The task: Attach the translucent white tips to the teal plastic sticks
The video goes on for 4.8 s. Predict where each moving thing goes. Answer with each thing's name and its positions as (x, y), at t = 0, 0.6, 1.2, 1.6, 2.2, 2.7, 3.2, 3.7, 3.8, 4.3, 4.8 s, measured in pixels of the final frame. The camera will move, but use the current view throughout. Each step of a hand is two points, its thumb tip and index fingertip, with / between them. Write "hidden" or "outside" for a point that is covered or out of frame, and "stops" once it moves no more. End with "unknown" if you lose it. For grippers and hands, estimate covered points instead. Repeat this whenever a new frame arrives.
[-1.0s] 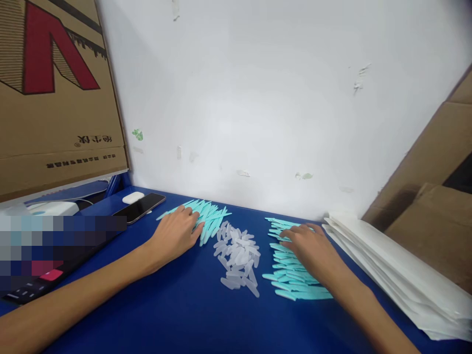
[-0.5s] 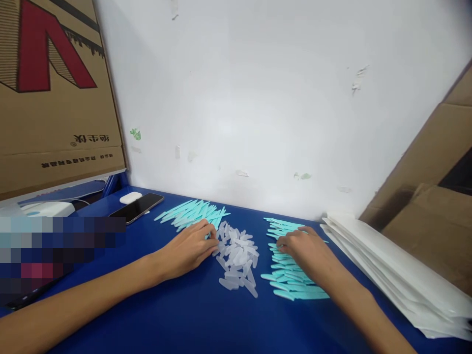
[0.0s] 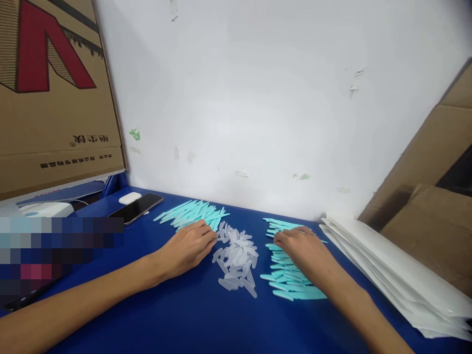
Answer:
teal plastic stick: hidden hidden (269, 249) (267, 249) (266, 229) (270, 230) (259, 240) (255, 243) (254, 244) (244, 255) (205, 212)
translucent white tip: (218, 236) (222, 240) (225, 243) (224, 244) (222, 243) (225, 244) (227, 243) (227, 243) (229, 244) (230, 254) hidden
left hand: (214, 242)/(217, 242) (217, 245)/(222, 243) (217, 245)/(223, 244) (216, 247)/(223, 246) (216, 247)/(224, 244) (218, 248)/(227, 244) (218, 248)/(229, 242) (220, 246)/(230, 239) (220, 248)/(230, 243) (219, 256)/(231, 252) (201, 221)/(203, 219)
right hand: (289, 244)/(282, 248) (288, 244)/(284, 246) (279, 244)/(277, 243) (280, 247)/(275, 253) (293, 237)/(273, 231) (277, 235)/(268, 228) (270, 241)/(266, 244) (272, 242)/(262, 242) (269, 245)/(259, 246) (255, 257)/(247, 256) (283, 228)/(279, 215)

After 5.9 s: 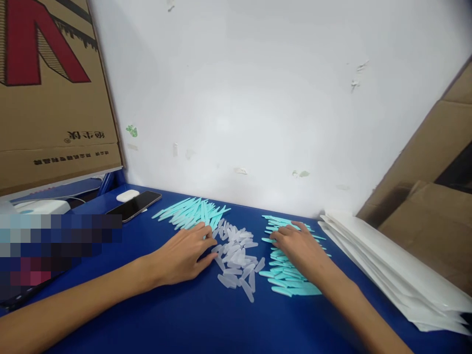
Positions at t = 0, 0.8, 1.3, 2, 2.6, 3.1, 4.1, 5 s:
teal plastic stick: hidden (264, 233) (251, 237) (246, 251) (240, 259) (236, 267) hidden hidden
translucent white tip: hidden (218, 246) (223, 239) (226, 238) (230, 258) (231, 267) hidden hidden
left hand: (216, 254)/(217, 248) (213, 249)/(212, 249) (220, 243)/(231, 236) (225, 239)/(217, 240) (230, 259)/(228, 260) (232, 271)/(240, 271) (200, 219)/(198, 219) (223, 267)/(218, 255)
right hand: (280, 239)/(276, 242) (276, 237)/(264, 231) (274, 243)/(250, 229) (253, 254)/(245, 249) (247, 263)/(242, 259) (243, 268)/(242, 270) (291, 241)/(287, 241) (294, 238)/(283, 238)

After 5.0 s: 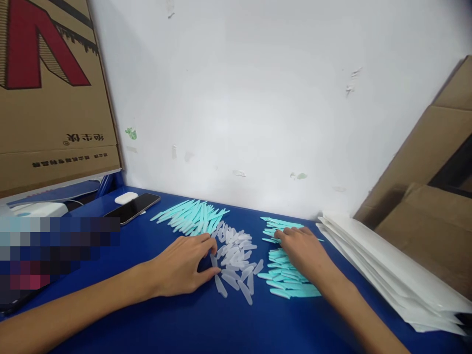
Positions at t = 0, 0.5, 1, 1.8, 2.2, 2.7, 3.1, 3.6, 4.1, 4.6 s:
teal plastic stick: hidden hidden (254, 243) (239, 251) (237, 252) (239, 252) (238, 253) (240, 253) (244, 264) (241, 256)
translucent white tip: (214, 261) (219, 250) (221, 247) (229, 252) (228, 253) (229, 252) (227, 252) (228, 252) (231, 264) (227, 254)
left hand: (221, 270)/(217, 258) (216, 259)/(223, 249) (217, 249)/(222, 247) (221, 256)/(232, 252) (220, 257)/(233, 252) (220, 257)/(232, 253) (220, 256)/(232, 251) (220, 256)/(231, 250) (221, 267)/(236, 259) (220, 258)/(234, 247)
right hand: (292, 240)/(281, 240) (299, 240)/(281, 238) (269, 246)/(254, 237) (253, 258)/(238, 251) (253, 258)/(238, 252) (253, 258)/(239, 252) (253, 257)/(240, 251) (254, 257)/(240, 251) (242, 268)/(231, 240) (248, 261)/(249, 262)

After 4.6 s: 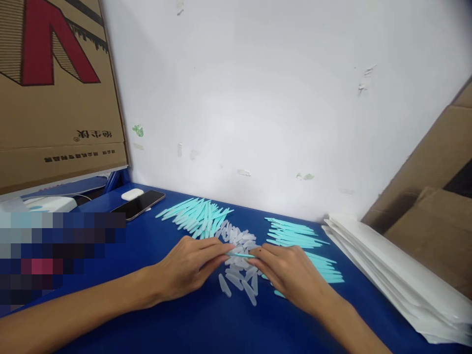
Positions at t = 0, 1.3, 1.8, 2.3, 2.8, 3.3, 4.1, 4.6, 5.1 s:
teal plastic stick: (246, 256) (195, 202) hidden hidden hidden hidden hidden hidden hidden
teal plastic stick: hidden hidden hidden hidden hidden hidden (253, 245) (248, 250) (247, 254)
translucent white tip: hidden hidden hidden hidden hidden (223, 249) (225, 238) (225, 239) (228, 242)
left hand: (225, 257)/(240, 247) (194, 210)/(193, 210) (201, 216)/(197, 216) (217, 246)/(222, 235) (217, 244)/(225, 234) (216, 247)/(221, 248) (222, 240)/(229, 235) (229, 240)/(224, 244) (230, 241)/(229, 238)
right hand: (253, 261)/(253, 262) (287, 234)/(280, 228) (289, 240)/(285, 242) (298, 242)/(295, 248) (308, 245)/(296, 248) (301, 241)/(294, 242) (262, 252)/(254, 243) (260, 256)/(250, 253) (255, 259)/(249, 257)

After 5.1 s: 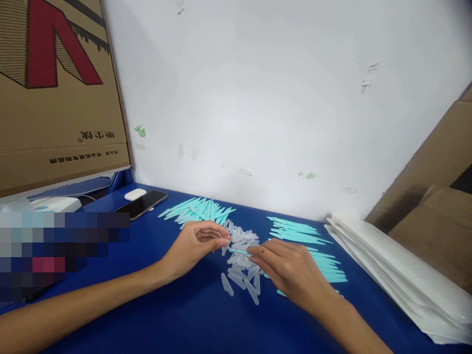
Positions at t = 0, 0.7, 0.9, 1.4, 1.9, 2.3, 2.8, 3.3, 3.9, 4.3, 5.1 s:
teal plastic stick: (247, 254) (248, 249) (247, 252) (239, 260) (242, 264) (222, 204) (208, 209) (207, 216) hidden hidden hidden
translucent white tip: (228, 242) (230, 241) (230, 243) (225, 255) (233, 263) hidden hidden hidden hidden hidden hidden
left hand: (230, 241)/(229, 238) (229, 242)/(229, 237) (230, 244)/(230, 238) (233, 263)/(238, 259) (228, 266)/(241, 263) (205, 215)/(208, 210) (195, 208)/(198, 209) (195, 213)/(197, 213) (185, 205)/(187, 205) (192, 211)/(189, 211) (212, 249)/(231, 249)
right hand: (255, 259)/(249, 257) (257, 254)/(251, 247) (256, 257)/(249, 249) (252, 265)/(248, 272) (248, 265)/(254, 273) (279, 229)/(281, 222) (273, 237)/(267, 231) (271, 241)/(263, 237) (290, 236)/(285, 234) (291, 241)/(289, 246) (293, 241)/(292, 246)

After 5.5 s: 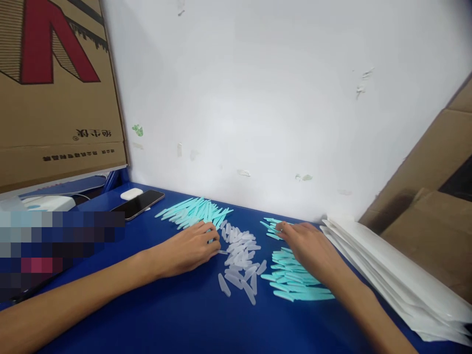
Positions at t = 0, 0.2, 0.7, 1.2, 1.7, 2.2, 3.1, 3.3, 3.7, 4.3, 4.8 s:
teal plastic stick: (274, 228) (254, 241) (250, 246) (238, 260) (217, 202) hidden hidden hidden hidden hidden hidden
translucent white tip: (223, 253) (222, 240) (226, 243) (232, 260) hidden hidden hidden hidden hidden hidden hidden
teal plastic stick: hidden hidden hidden hidden hidden hidden (257, 241) (250, 245) (248, 247) stops
translucent white tip: (224, 285) (224, 285) (224, 285) (224, 285) (224, 285) (224, 285) (230, 278) (229, 259) (228, 242) stops
left hand: (215, 250)/(217, 253) (218, 244)/(217, 244) (217, 245)/(221, 246) (225, 261)/(236, 259) (202, 214)/(205, 213) (190, 209)/(186, 213) (227, 278)/(229, 279) (227, 260)/(227, 262) (221, 245)/(232, 240) stops
right hand: (287, 234)/(279, 233) (267, 246)/(259, 244) (266, 247)/(256, 247) (256, 260)/(244, 258) (279, 232)/(270, 221) (288, 239)/(285, 239) (265, 246)/(257, 242) (262, 251)/(253, 245) (259, 253)/(252, 248) stops

